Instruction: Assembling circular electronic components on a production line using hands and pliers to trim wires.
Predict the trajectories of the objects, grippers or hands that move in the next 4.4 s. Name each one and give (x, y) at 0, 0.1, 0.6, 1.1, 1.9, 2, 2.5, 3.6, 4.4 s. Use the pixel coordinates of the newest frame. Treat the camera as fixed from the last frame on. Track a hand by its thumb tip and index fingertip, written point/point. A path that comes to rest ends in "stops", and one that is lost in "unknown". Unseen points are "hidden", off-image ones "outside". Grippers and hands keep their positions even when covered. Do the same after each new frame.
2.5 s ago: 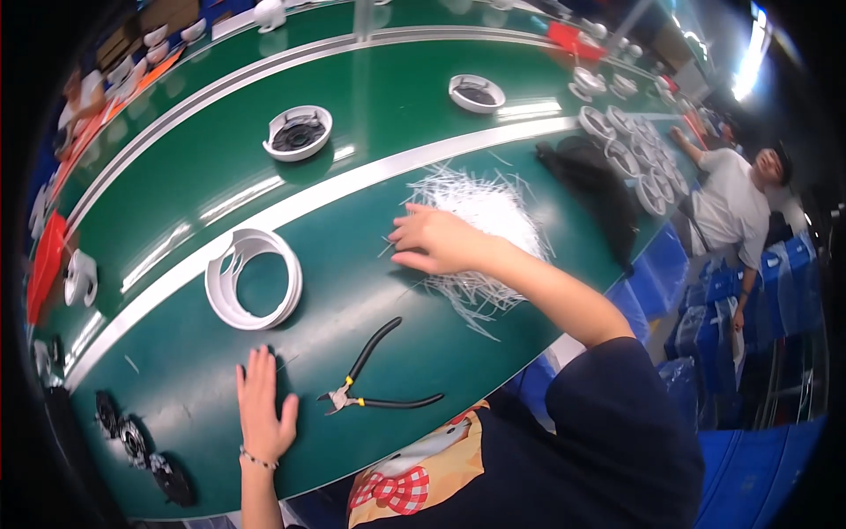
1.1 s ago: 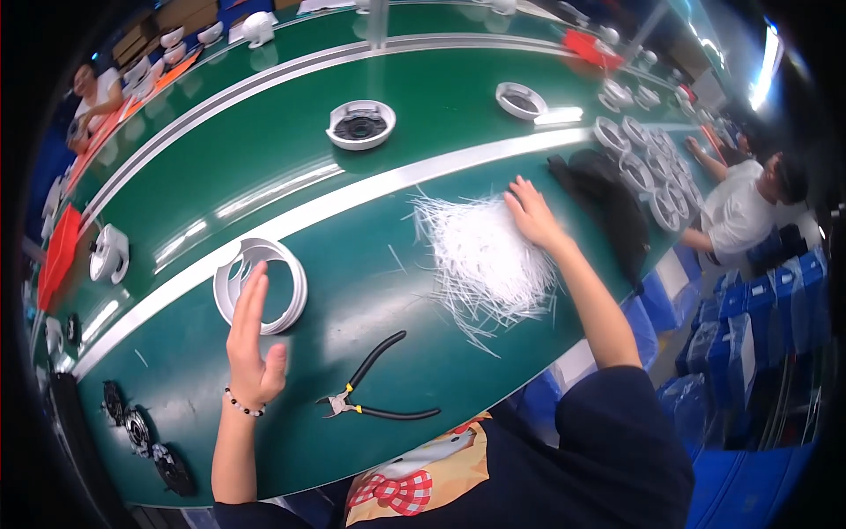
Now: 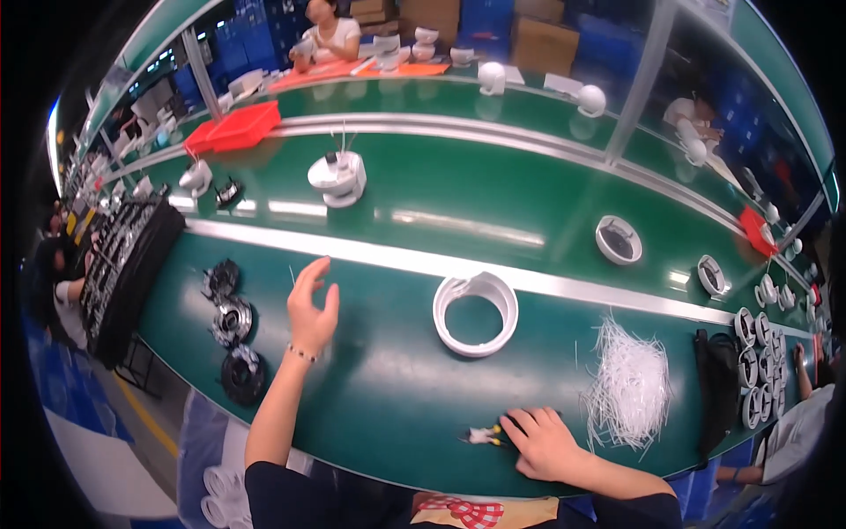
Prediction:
black and yellow cutting pliers: (500, 434) (512, 438) (570, 466) (544, 316) (619, 294) (623, 299) (635, 302) (492, 452) (389, 367)
white dome housing with wires: (337, 179) (337, 179) (344, 181) (436, 254) (545, 278) (550, 281) (569, 291) (533, 187) (533, 187)
left hand: (334, 284)/(328, 259) (331, 235)/(322, 222) (346, 194)/(348, 186) (409, 274)/(410, 222) (520, 306)/(519, 232) unknown
right hand: (524, 457)/(511, 419) (533, 448)/(523, 422) (563, 489)/(541, 459) (559, 342)/(577, 285) (628, 320)/(640, 277) (632, 325)/(644, 281) (644, 326)/(653, 293) (502, 464)/(503, 436) (382, 399)/(359, 361)

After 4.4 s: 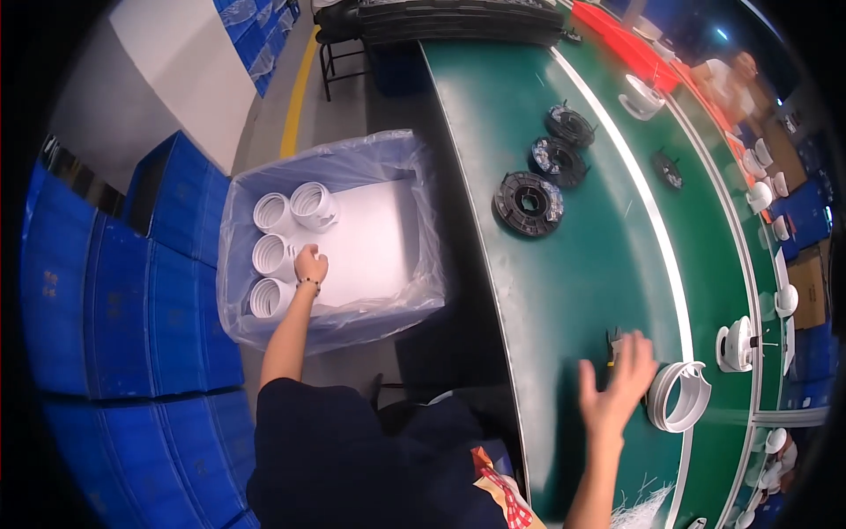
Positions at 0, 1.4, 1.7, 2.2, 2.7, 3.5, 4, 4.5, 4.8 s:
black and yellow cutting pliers: (613, 349) (613, 349) (613, 349) (613, 349) (613, 349) (609, 349) (607, 349) (581, 359) (597, 360)
stack of white plastic rings: (313, 206) (368, 235) (641, 406) outside outside outside outside stops
left hand: (322, 254)/(316, 248) (371, 232)/(374, 225) (603, 434)/(632, 421) outside outside/(662, 526) (687, 514)/(688, 512) (601, 344)/(644, 345) (575, 366)/(585, 343) (588, 373)/(606, 357)
right hand: (589, 366)/(631, 335) (505, 358)/(525, 324) (645, 491)/(675, 448) outside outside outside (647, 504)/(682, 495) (557, 391)/(622, 350) (583, 381)/(625, 351)

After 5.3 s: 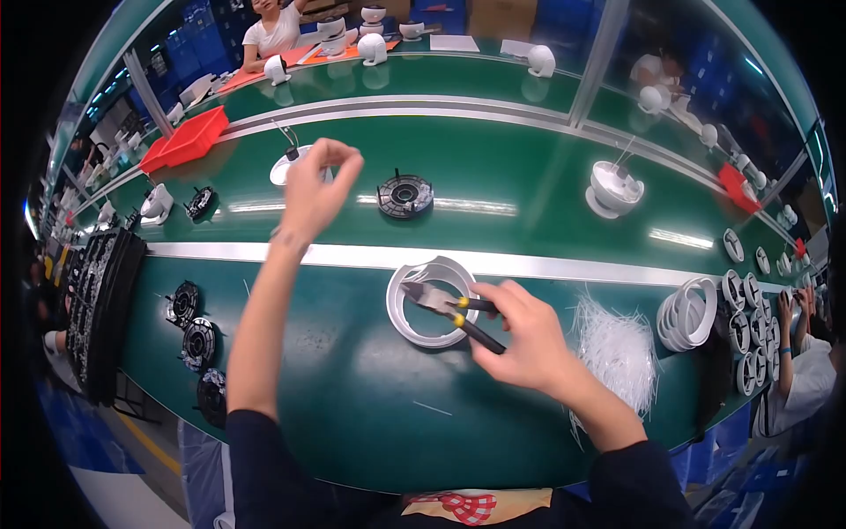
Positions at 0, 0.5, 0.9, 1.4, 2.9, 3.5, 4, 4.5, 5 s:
black and yellow cutting pliers: (460, 312) (480, 369) (459, 389) (448, 420) (388, 133) (511, 303) (370, 397) (331, 399) (331, 399)
black round electronic component: (404, 197) (362, 221) (238, 307) (212, 311) stops
left hand: (377, 185)/(360, 170) (345, 222)/(334, 203) (233, 307)/(228, 295) (301, 211)/(291, 203) (347, 137)/(344, 138) (450, 337)/(474, 288) (278, 489)/(267, 479) (254, 470)/(233, 459) (225, 407)/(210, 365)
right hand: (478, 341)/(475, 288) (484, 394)/(476, 355) (475, 411)/(461, 372) (465, 440)/(453, 404) (414, 135)/(401, 122) (520, 331)/(495, 272) (394, 407)/(362, 378) (336, 468)/(287, 441) (328, 465)/(282, 441)

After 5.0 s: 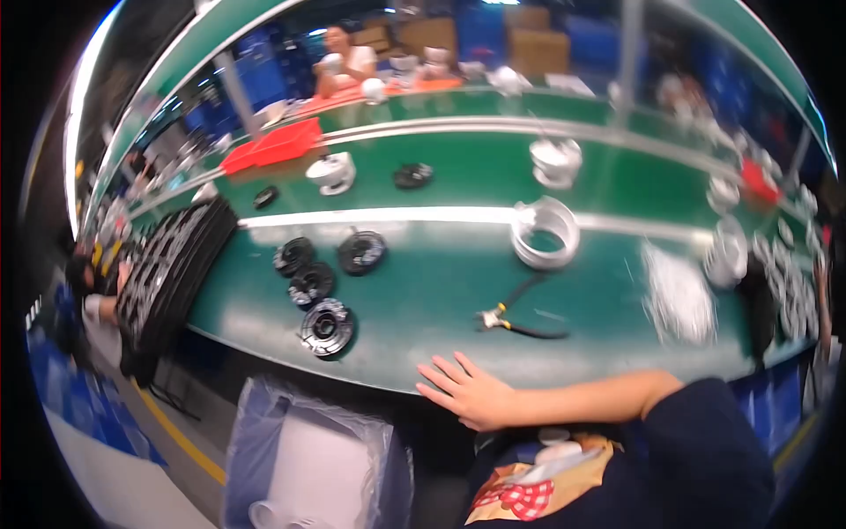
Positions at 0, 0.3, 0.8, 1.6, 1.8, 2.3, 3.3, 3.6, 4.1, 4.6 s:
stack of white plastic rings: outside (547, 505) (718, 322) (729, 306) stops
stack of white plastic rings: outside outside outside outside outside outside (311, 403) (333, 307) (675, 209) (672, 227)
left hand: (337, 371)/(319, 332) (478, 384)/(470, 321) (691, 295)/(696, 307) (686, 295)/(674, 265) (572, 351)/(562, 304) (305, 526)/(287, 523) (232, 456)/(220, 442) (273, 350)/(307, 315) (642, 215)/(646, 217) (656, 243)/(639, 242)
right hand: (464, 418)/(422, 388) (463, 461)/(439, 419) (741, 362)/(715, 322) (768, 343)/(766, 310) (738, 348)/(708, 307) (410, 470)/(391, 431) (450, 433)/(427, 418) (542, 361)/(538, 301) (681, 231)/(663, 231) (692, 253)/(711, 235)

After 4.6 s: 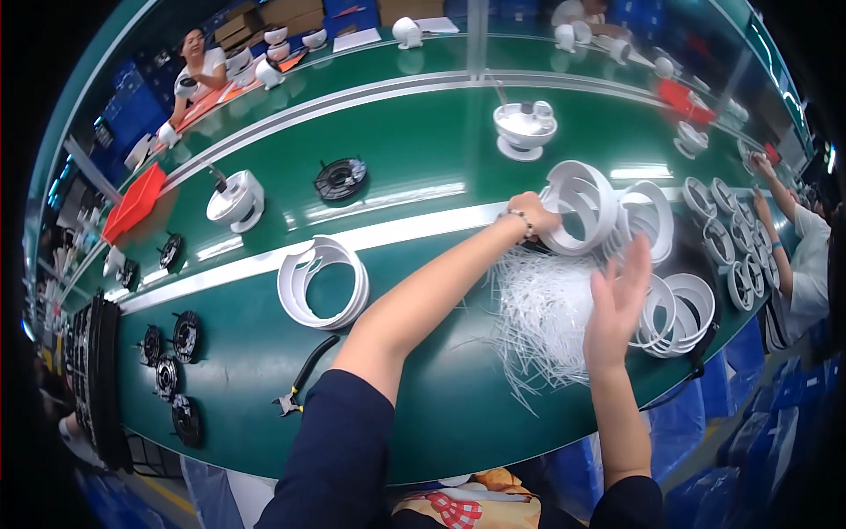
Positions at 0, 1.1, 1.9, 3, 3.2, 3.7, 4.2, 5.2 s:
black and yellow cutting pliers: (301, 389) (301, 389) (365, 277) (311, 139) (352, 42) (295, 417) (268, 402) (268, 402)
stack of white plastic rings: (576, 208) (506, 224) stops
black round electronic component: (340, 179) (221, 310) (185, 349) stops
left hand: (559, 222)/(536, 218) (233, 334)/(220, 321) (205, 281)/(197, 275) (275, 142)/(275, 145) (256, 126)/(262, 126) (209, 362)/(217, 342) outside (266, 399)/(257, 380)
right hand: (597, 275)/(640, 235) (357, 431)/(322, 379) (413, 303)/(380, 256) (347, 132)/(331, 124) (365, 60)/(362, 43) (358, 412)/(306, 367) (327, 400)/(283, 377) (255, 462)/(227, 450)

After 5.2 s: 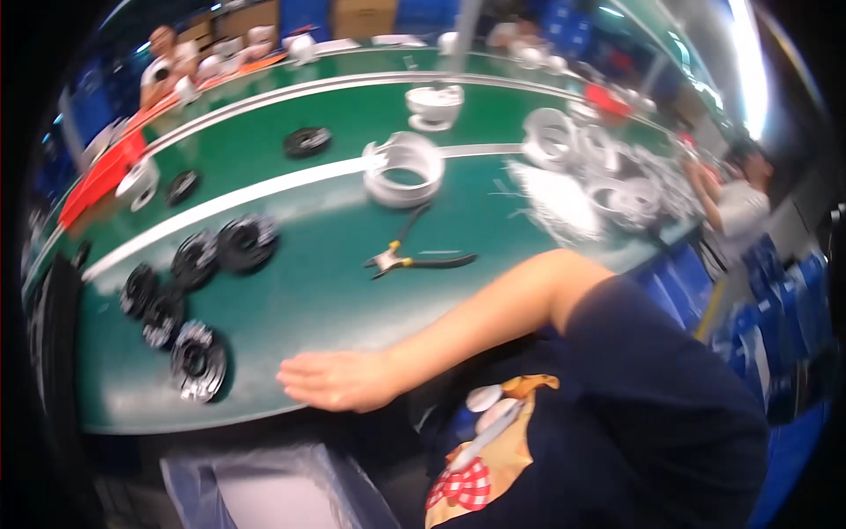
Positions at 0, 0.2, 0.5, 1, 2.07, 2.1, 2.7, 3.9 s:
stack of white plastic rings: hidden hidden hidden (386, 254) (626, 244) stops
black round electronic component: (307, 142) (307, 142) (307, 142) (307, 142) (307, 142) (307, 142) (307, 142) (372, 103)
white notched plastic ring: (403, 165) (403, 165) (403, 165) (403, 165) (403, 165) (403, 165) (405, 155) (377, 99)
left hand: (282, 382)/(269, 360) (283, 364)/(274, 337) (268, 347)/(269, 306) (349, 308)/(373, 214) (574, 217)/(570, 218) (546, 208)/(545, 208) (345, 149)/(327, 149) (344, 102)/(368, 97)
right hand: (336, 401)/(295, 389) (336, 408)/(298, 392) (316, 421)/(281, 401) (526, 296)/(456, 245) (646, 234)/(657, 214) (609, 232)/(619, 202) (417, 196)/(418, 187) (367, 119)/(409, 65)

